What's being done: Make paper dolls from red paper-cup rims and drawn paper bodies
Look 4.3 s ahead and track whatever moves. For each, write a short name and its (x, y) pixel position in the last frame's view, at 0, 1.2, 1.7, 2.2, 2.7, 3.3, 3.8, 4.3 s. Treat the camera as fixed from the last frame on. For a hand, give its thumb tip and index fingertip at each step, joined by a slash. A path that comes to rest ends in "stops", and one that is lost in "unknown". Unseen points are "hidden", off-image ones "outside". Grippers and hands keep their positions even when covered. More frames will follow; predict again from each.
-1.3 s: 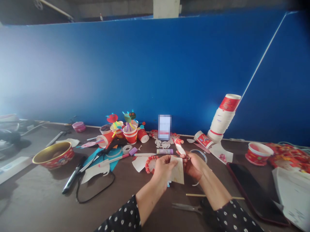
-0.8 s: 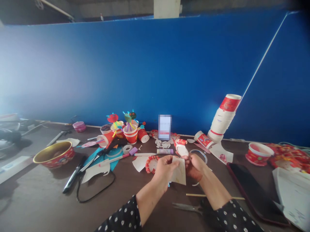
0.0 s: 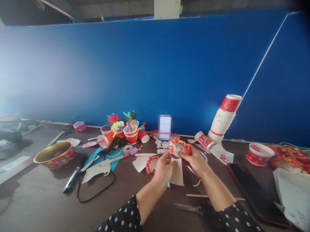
paper doll head with red curled rim: (179, 148) (183, 153) (180, 158) (181, 159) (179, 161) stops
cut paper cup wall piece: (177, 172) (186, 188) (184, 187) (184, 185) (185, 187) (185, 187) (185, 184) (187, 188)
purple and white glue stick: (163, 151) (163, 151) (163, 151) (163, 151) (163, 151) (163, 151) (171, 142) (197, 150)
left hand: (179, 161)/(177, 157) (186, 177)/(185, 169) (185, 177)/(181, 170) (185, 173)/(180, 167) (185, 177)/(183, 172) (181, 178)/(182, 172) (182, 173)/(182, 171) (183, 180)/(185, 174)
right hand: (179, 151)/(180, 145) (185, 159)/(186, 151) (183, 164)/(184, 156) (183, 163)/(184, 156) (184, 164)/(185, 159) (174, 151)/(174, 148) (172, 146)/(170, 142) (199, 154)/(198, 147)

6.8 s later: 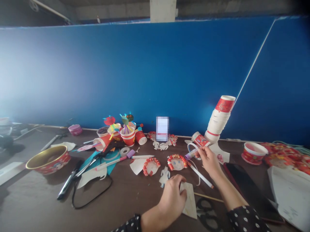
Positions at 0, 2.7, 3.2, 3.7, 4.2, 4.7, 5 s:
paper doll head with red curled rim: (177, 163) hidden hidden (181, 157) (180, 157) (175, 158) (173, 155)
cut-out paper doll body: (164, 177) (174, 176) (174, 177) (174, 176) (173, 177) (171, 175) (169, 175)
left hand: (182, 193)/(187, 184) (175, 173)/(178, 163) (176, 174)/(178, 164) (175, 173)/(178, 164) (179, 169)/(177, 165) (177, 163)/(173, 169) (173, 160)/(173, 164)

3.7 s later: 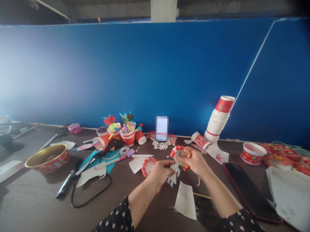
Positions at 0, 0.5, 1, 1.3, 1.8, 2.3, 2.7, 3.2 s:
paper doll head with red curled rim: (181, 156) (179, 156) (174, 158) (173, 154) (173, 154) (174, 155) (173, 157) (174, 158)
cut-out paper doll body: (173, 175) (172, 176) (170, 174) (168, 174) (170, 175) (170, 177) (169, 181) (172, 181)
left hand: (175, 173)/(178, 163) (178, 169)/(176, 164) (176, 162)/(172, 168) (173, 159)/(172, 163) (173, 159)/(172, 165) (174, 160)/(172, 166) (176, 161)/(171, 169) (176, 164)/(173, 170)
right hand: (178, 156)/(180, 154) (178, 157)/(179, 155) (175, 157)/(176, 153) (175, 159)/(174, 157) (176, 159)/(174, 156) (174, 162)/(173, 164) (173, 165)/(174, 167) (175, 166)/(176, 168)

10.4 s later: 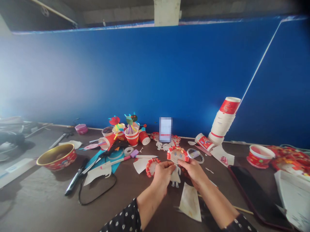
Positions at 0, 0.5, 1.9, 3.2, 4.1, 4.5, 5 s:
thin white tape roll: (196, 156) (196, 156) (202, 151) (189, 154) (193, 155) stops
left hand: (178, 165)/(177, 167) (179, 165)/(177, 168) (179, 165)/(176, 166) (181, 164)/(185, 168) (179, 156)/(180, 161) (178, 160)/(176, 162) (180, 160)/(179, 161)
right hand: (178, 160)/(178, 163) (177, 159)/(177, 162) (198, 147)/(199, 150) (180, 158)/(181, 160) unknown

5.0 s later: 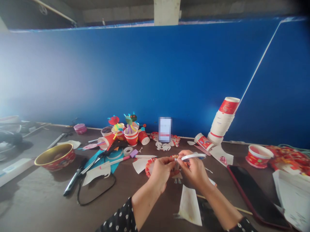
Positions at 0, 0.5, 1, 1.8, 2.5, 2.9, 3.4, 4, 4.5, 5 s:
cut-out paper doll body: (177, 174) (174, 172) (174, 173) (176, 180) (177, 178) (174, 184) (173, 183) (178, 187) (178, 183) (182, 178)
thin white tape roll: (194, 157) (192, 158) (192, 156) (192, 165) (198, 154) (192, 155) (193, 155) (186, 163) (187, 161) (202, 162)
left hand: (180, 160)/(178, 161) (177, 157)/(176, 160) (176, 160)/(176, 164) (175, 162)/(172, 166) (179, 160)/(180, 162) (185, 164)/(182, 166) (180, 164)/(179, 169) (184, 169)/(180, 171) (184, 165)/(179, 173) (181, 165)/(179, 167)
right hand: (180, 159)/(178, 157) (179, 159)/(175, 158) (178, 160)/(178, 163) (177, 164)/(177, 168) (187, 156)/(184, 161) (184, 159)/(185, 166) (184, 156)/(183, 163) (188, 152)/(186, 159) (189, 150)/(187, 158) (200, 160)/(204, 165)

